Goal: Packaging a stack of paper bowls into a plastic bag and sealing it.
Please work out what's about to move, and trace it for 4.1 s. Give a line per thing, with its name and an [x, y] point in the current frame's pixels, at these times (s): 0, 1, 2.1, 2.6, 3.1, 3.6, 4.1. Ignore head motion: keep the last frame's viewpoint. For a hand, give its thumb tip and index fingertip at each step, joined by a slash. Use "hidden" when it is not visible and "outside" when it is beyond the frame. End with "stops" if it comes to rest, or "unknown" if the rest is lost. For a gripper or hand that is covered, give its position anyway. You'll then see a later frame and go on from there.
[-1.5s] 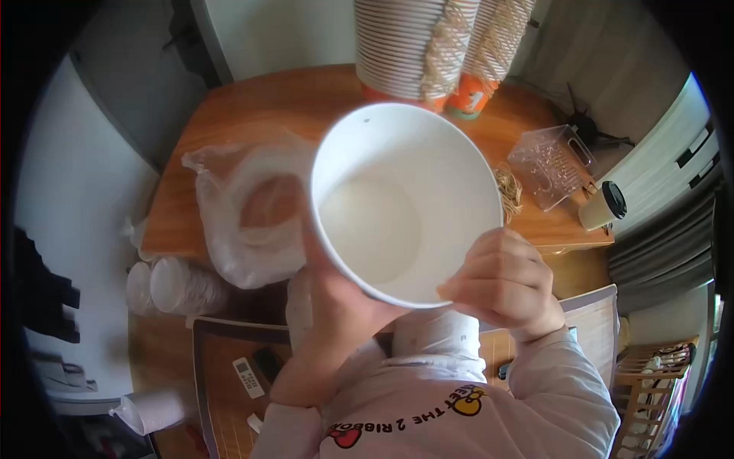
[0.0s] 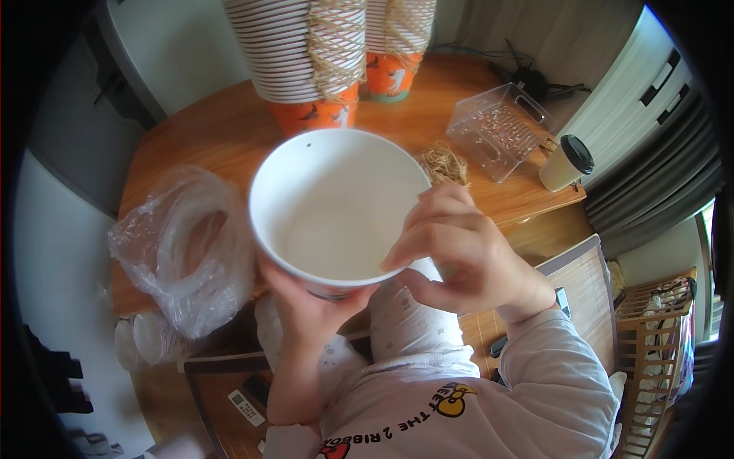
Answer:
orange paper bucket with white interior: [338, 210] [311, 207] stops
strand of jute twine: hidden hidden [521, 182] [581, 145] [459, 165] [450, 174] [528, 146]
left hand: [372, 282]/[264, 230] [347, 284]/[240, 247] [465, 209]/[455, 170] [460, 205]/[449, 171] [439, 181]/[433, 163] [445, 183]/[439, 178] [442, 178]/[443, 154]
right hand: [414, 271]/[400, 260] [518, 115]/[521, 108] [550, 164]/[557, 151] [618, 142]/[629, 138] [477, 157]/[474, 139] [460, 165]/[463, 144] [543, 121]/[548, 98]

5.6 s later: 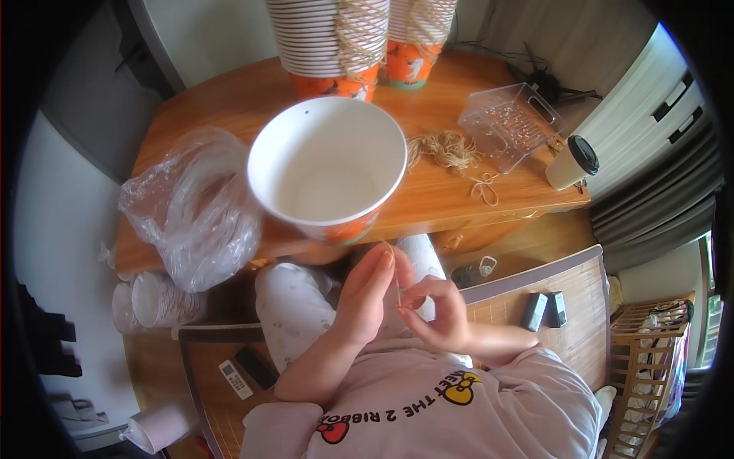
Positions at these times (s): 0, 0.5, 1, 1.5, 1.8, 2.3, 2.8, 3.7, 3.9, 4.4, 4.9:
orange paper bucket with white interior: [328, 168] [328, 168] [328, 168] [328, 168] [328, 168] [326, 167] [325, 173] [312, 169] [311, 175] stops
strand of jute twine: [398, 287] [364, 260] [386, 279] [386, 277] [386, 288] [348, 253] [343, 250] [355, 259] [335, 252] [344, 233] [349, 234]
left hand: [387, 252]/[402, 270] [349, 267]/[362, 291] [370, 279]/[379, 293] [381, 285]/[387, 285] [384, 291]/[388, 293] [341, 255]/[338, 263] [343, 258]/[336, 264] [346, 256]/[334, 249] [323, 252]/[352, 247] [339, 253]/[343, 237] [341, 258]/[339, 250]
right hand: [401, 311]/[415, 290] [364, 330]/[374, 313] [391, 277]/[406, 234] [390, 280]/[413, 224] [388, 291]/[426, 235] [388, 210]/[383, 188] [374, 229]/[358, 212] [362, 264]/[346, 227] [369, 336]/[366, 324] unknown

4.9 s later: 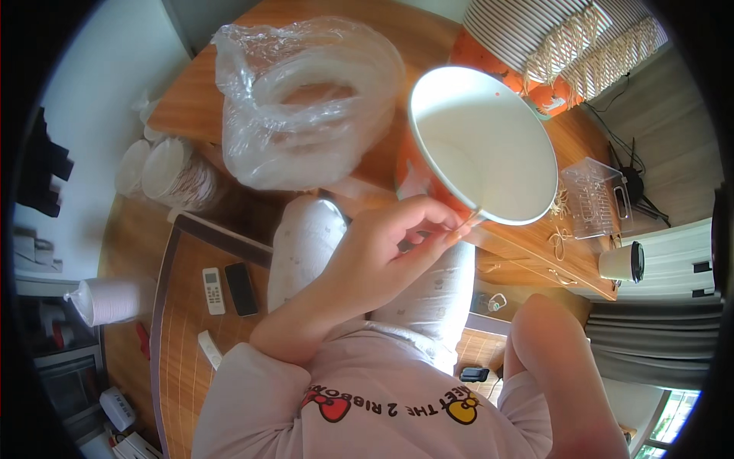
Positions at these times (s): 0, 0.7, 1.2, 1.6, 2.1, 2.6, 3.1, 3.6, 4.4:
strand of jute twine: [470, 220] [460, 247] [454, 243] [458, 249] [469, 233] [461, 232] [455, 230] [455, 231] [464, 225]
left hand: [448, 238]/[450, 229] [441, 244]/[441, 239] [444, 248]/[443, 241] [447, 272]/[447, 253] [454, 255]/[464, 237] [437, 254]/[439, 248] [433, 252]/[433, 243] [429, 252]/[428, 241] [430, 243]/[435, 234]

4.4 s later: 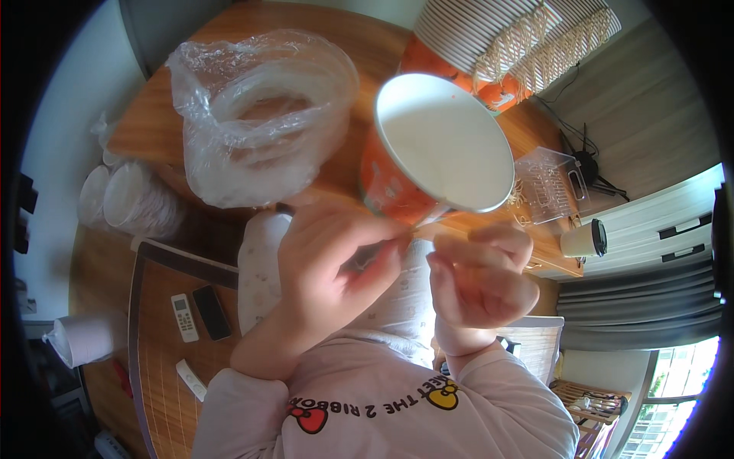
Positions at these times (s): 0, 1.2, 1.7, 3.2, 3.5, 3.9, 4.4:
strand of jute twine: [424, 221] [431, 228] [434, 230] [422, 225] [421, 227] [419, 239] [418, 261]
left hand: [394, 243]/[398, 232] [406, 256]/[406, 242] [410, 249]/[410, 241] [408, 234]/[410, 227] [409, 236]/[412, 230] [411, 265]/[410, 259] [421, 216]/[430, 229]
right hand: [414, 256]/[450, 281] [420, 248]/[459, 252] [430, 250]/[473, 258] [413, 256]/[440, 241] [412, 262]/[433, 240] [397, 279]/[401, 271] [399, 320]/[405, 322]

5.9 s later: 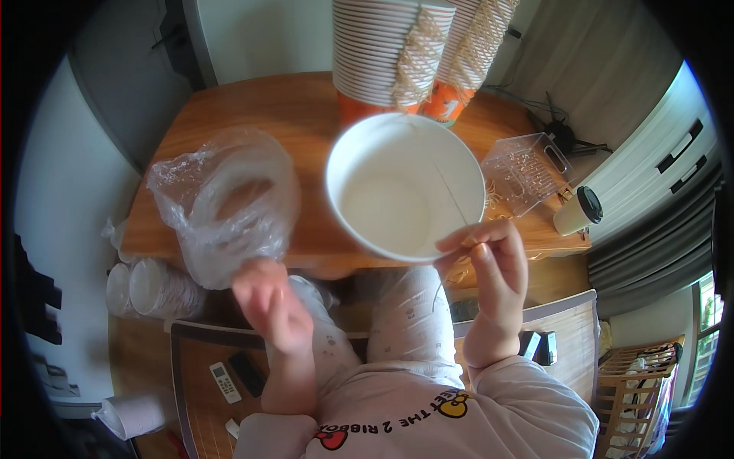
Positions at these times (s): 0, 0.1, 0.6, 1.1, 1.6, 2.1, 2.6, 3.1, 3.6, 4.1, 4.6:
orange paper bucket with white interior: [405, 188] [400, 189] [387, 201] stops
strand of jute twine: [458, 207] [448, 215] [431, 243] [464, 232] [461, 206] [460, 206] [462, 209] [461, 204] [455, 197] [449, 193] [449, 193]
left hand: [274, 288]/[267, 278] [315, 318]/[314, 317] [423, 321]/[449, 281] [377, 298]/[394, 318] [416, 302]/[423, 298] [404, 310]/[403, 302] [378, 286]/[371, 288] [379, 281]/[372, 282] [384, 275]/[379, 276] [387, 273]/[383, 270] [392, 285]/[399, 277]
right hand: [479, 248]/[470, 242] [464, 251]/[456, 245] [454, 301]/[461, 276] [471, 277]/[475, 265] [415, 313]/[424, 285] [417, 314]/[440, 281] [437, 294]/[457, 275] [458, 280]/[459, 264] [430, 258]/[423, 241] [407, 270]/[387, 240] [407, 318]/[410, 311]

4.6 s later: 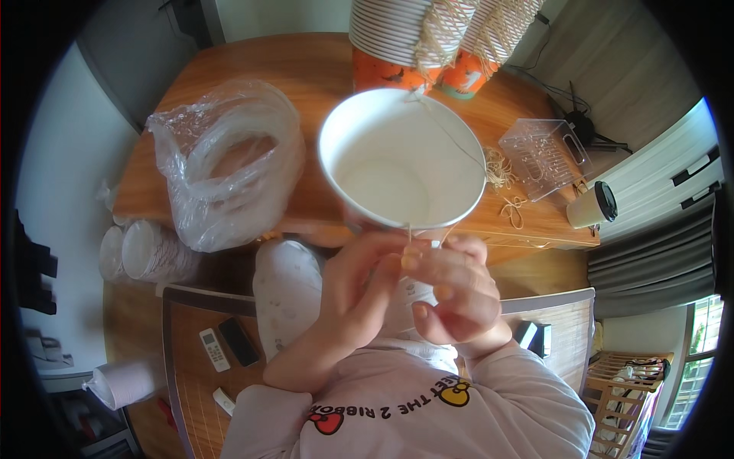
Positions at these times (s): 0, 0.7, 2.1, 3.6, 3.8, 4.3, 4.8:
strand of jute twine: [474, 161] [477, 166] [458, 182] [449, 179] [449, 180] [449, 180] [460, 196]
left hand: [401, 257]/[408, 248] [410, 251]/[406, 245] [393, 257]/[388, 243] [375, 248]/[371, 239] [377, 250]/[374, 240] [375, 251]/[375, 245] [391, 258]/[394, 244]
right hand: [414, 296]/[420, 289] [423, 275]/[429, 258] [403, 261]/[445, 277] [398, 245]/[445, 253] [398, 245]/[447, 253] [400, 246]/[437, 256] [413, 257]/[454, 268]

